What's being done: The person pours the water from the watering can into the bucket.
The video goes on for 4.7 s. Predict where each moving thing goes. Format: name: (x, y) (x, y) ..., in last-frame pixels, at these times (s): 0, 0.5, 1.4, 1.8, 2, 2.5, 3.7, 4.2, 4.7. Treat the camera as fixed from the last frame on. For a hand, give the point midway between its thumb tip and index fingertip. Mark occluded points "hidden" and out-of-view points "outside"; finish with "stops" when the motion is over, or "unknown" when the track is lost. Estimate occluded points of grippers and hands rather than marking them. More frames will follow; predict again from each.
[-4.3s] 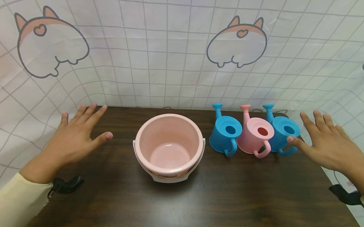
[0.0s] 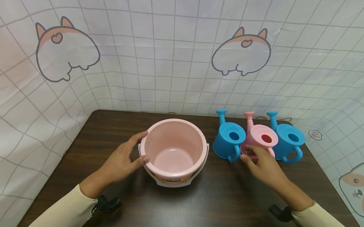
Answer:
blue watering can: (229, 139) (229, 139) (229, 139) (230, 140) (230, 140) (229, 141) (232, 123) (232, 124) (229, 126)
right hand: (239, 149) (234, 151) (232, 153) (236, 152) (237, 151) (240, 148) (253, 126) (255, 123) (252, 123)

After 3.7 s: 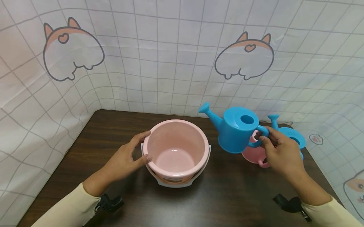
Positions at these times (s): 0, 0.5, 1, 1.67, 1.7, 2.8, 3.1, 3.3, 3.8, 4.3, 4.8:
blue watering can: (237, 129) (237, 129) (234, 131) (228, 137) (228, 137) (224, 135) (223, 136) stops
right hand: (258, 131) (260, 128) (257, 128) (251, 132) (251, 132) (247, 126) (245, 125) (246, 125) (244, 125) (243, 126) (241, 124)

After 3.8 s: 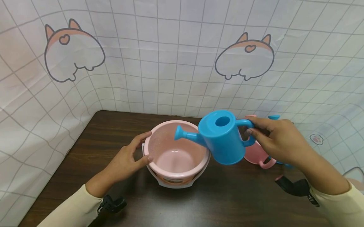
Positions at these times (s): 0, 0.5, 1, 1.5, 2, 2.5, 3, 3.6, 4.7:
right hand: (244, 125) (243, 127) (241, 125) (238, 124) stops

